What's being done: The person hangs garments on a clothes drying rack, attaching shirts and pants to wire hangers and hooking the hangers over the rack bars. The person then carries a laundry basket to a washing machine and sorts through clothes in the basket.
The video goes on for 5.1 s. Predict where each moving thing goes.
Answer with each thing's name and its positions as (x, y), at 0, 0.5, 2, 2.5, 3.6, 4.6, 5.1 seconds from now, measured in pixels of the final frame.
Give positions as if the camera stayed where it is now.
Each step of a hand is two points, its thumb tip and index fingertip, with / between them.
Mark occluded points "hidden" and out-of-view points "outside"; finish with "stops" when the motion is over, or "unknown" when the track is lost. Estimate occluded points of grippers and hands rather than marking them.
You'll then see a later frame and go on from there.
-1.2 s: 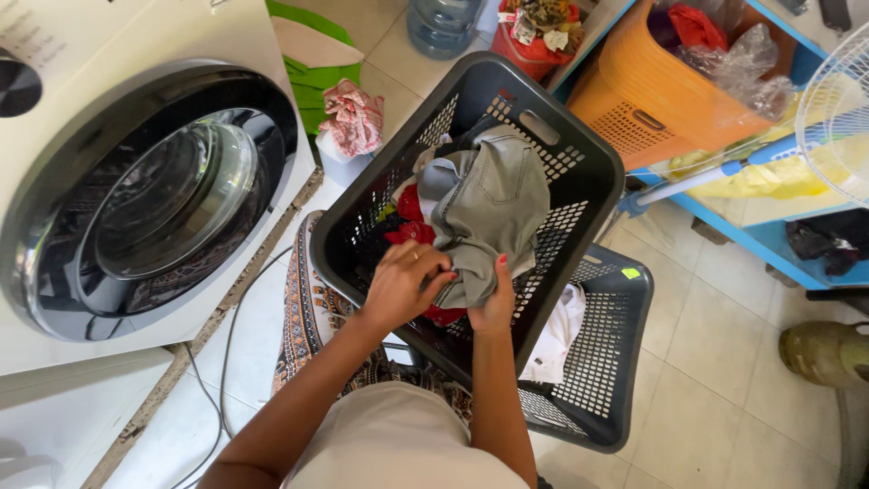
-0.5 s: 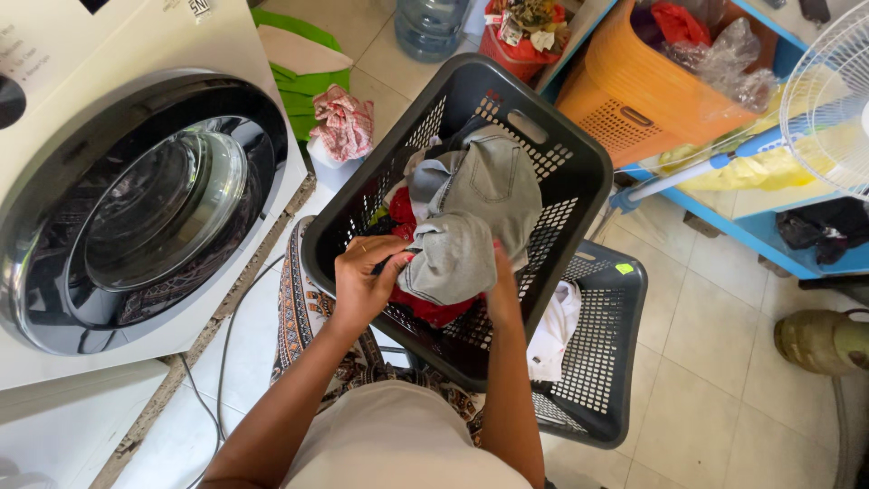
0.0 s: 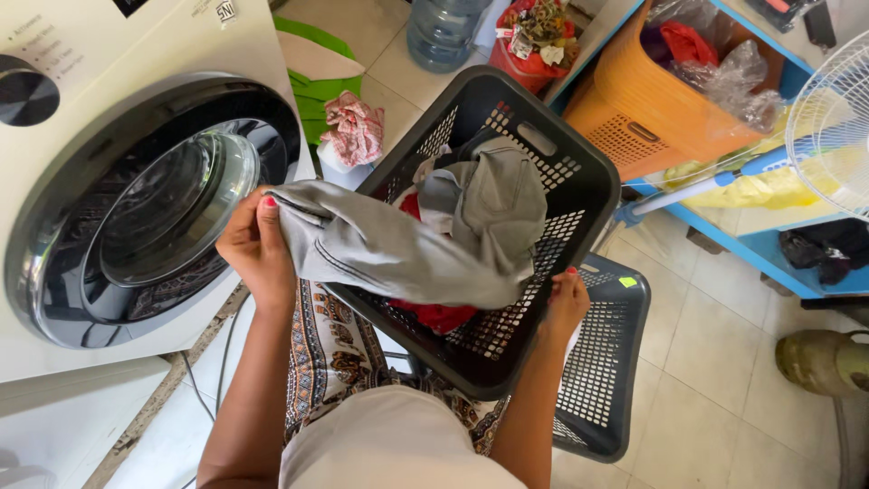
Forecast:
gray pants: (441, 242) (472, 232) (479, 227) (477, 220) (482, 225) (470, 229) (538, 227)
left hand: (276, 200)/(280, 193) (401, 241)/(408, 236) (393, 244)/(410, 243) (434, 296)/(402, 254) (428, 291)/(421, 265) (384, 262)/(388, 255) (473, 276)/(448, 214)
right hand: (570, 266)/(558, 275) (444, 268)/(440, 267) (450, 273)/(437, 266) (454, 260)/(442, 255) (461, 266)/(452, 259) (434, 260)/(446, 239) (632, 233)/(668, 249)

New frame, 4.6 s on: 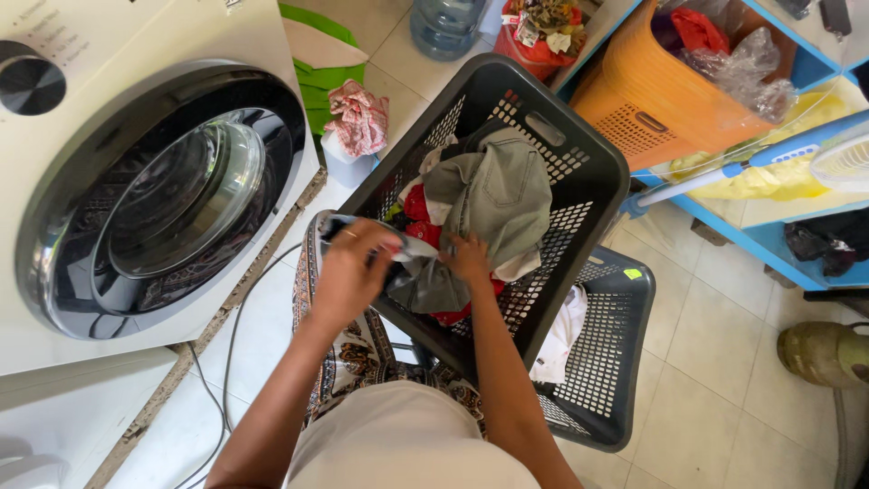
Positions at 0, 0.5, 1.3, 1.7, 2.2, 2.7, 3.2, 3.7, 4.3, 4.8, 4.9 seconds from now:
gray pants: (475, 220) (546, 218) (564, 236) (523, 194) (495, 204) (501, 244) (452, 234) (445, 234) (463, 223) (468, 231) (467, 232)
left hand: (390, 253)/(395, 246) (480, 267)/(455, 205) (498, 171)/(495, 191) (508, 70)/(551, 93) (449, 41)/(465, 54) (474, 227)/(472, 226) (422, 191)/(432, 201) (406, 201)/(424, 198) (431, 205)/(442, 153) (429, 228)/(436, 235) (428, 230)/(435, 238)
right hand: (438, 251)/(450, 230) (641, 224)/(677, 240) (717, 190)/(755, 204) (481, 241)/(554, 183) (556, 221)/(557, 246) (534, 219)/(533, 224) (488, 243)/(485, 236) (456, 256)/(452, 243) (496, 222)/(494, 215) (465, 234)/(478, 226) (463, 236)/(475, 227)

